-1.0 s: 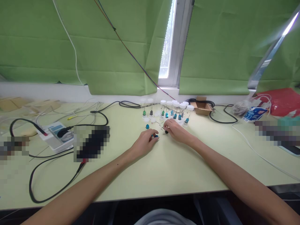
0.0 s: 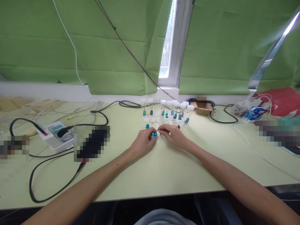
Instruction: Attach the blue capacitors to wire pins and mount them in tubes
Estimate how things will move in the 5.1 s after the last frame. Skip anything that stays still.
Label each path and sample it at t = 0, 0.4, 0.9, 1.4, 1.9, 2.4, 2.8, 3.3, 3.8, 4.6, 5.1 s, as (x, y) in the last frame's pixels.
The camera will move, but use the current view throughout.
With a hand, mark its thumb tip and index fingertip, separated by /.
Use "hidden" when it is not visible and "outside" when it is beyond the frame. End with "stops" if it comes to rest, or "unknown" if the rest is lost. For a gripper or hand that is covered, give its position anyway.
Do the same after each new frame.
thin wire pin: hidden hidden hidden hidden hidden (160, 129) (158, 124) (159, 123) (157, 124) (151, 121) (153, 122)
left hand: (156, 136)/(157, 135) (155, 134)/(157, 133) (155, 134)/(158, 133) (157, 136)/(159, 135) (159, 138)/(161, 136) (159, 135)/(161, 133) (159, 131)/(159, 130) (160, 133)/(160, 131) (160, 133)/(158, 133) (157, 130)/(155, 129) (158, 131)/(155, 130)
right hand: (162, 131)/(159, 133) (162, 132)/(157, 134) (161, 132)/(157, 135) (161, 130)/(159, 131) (161, 130)/(159, 130) (161, 129)/(160, 126) (167, 122)/(164, 118) (165, 125)/(162, 123) (165, 125)/(160, 123) (169, 126)/(165, 126) (168, 126)/(165, 129)

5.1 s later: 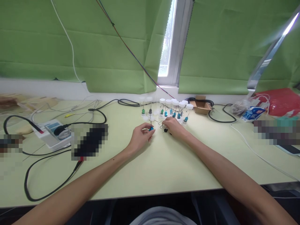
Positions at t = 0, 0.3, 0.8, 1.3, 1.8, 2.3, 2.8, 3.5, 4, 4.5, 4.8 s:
blue capacitor: (151, 129) (152, 129) (152, 129) (153, 130) (154, 132) (156, 133) stops
thin wire pin: (151, 121) (151, 121) (151, 121) (153, 122) (154, 124) stops
left hand: (156, 130)/(154, 129) (156, 130)/(154, 129) (156, 130)/(154, 129) (157, 132)/(155, 131) (159, 134)/(157, 133) (160, 135)/(159, 133) (159, 135)/(160, 134) (156, 132)/(159, 133) stops
right hand: (167, 125)/(163, 128) (166, 124)/(163, 128) (165, 124)/(164, 128) (166, 125)/(165, 129) (163, 124)/(163, 127) (158, 129)/(157, 132) stops

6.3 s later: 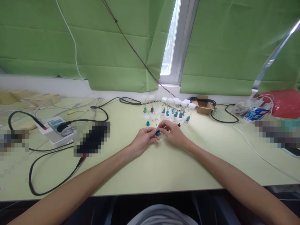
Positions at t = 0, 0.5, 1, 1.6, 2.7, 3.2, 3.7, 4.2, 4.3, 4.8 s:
right hand: (160, 128)/(159, 129) (160, 128)/(159, 130) (170, 118)/(168, 121) (167, 128)/(165, 128) (164, 129)/(164, 132) (166, 122)/(165, 125) (164, 120)/(165, 123) (164, 120)/(165, 123) (164, 121)/(164, 124) (162, 123)/(164, 126)

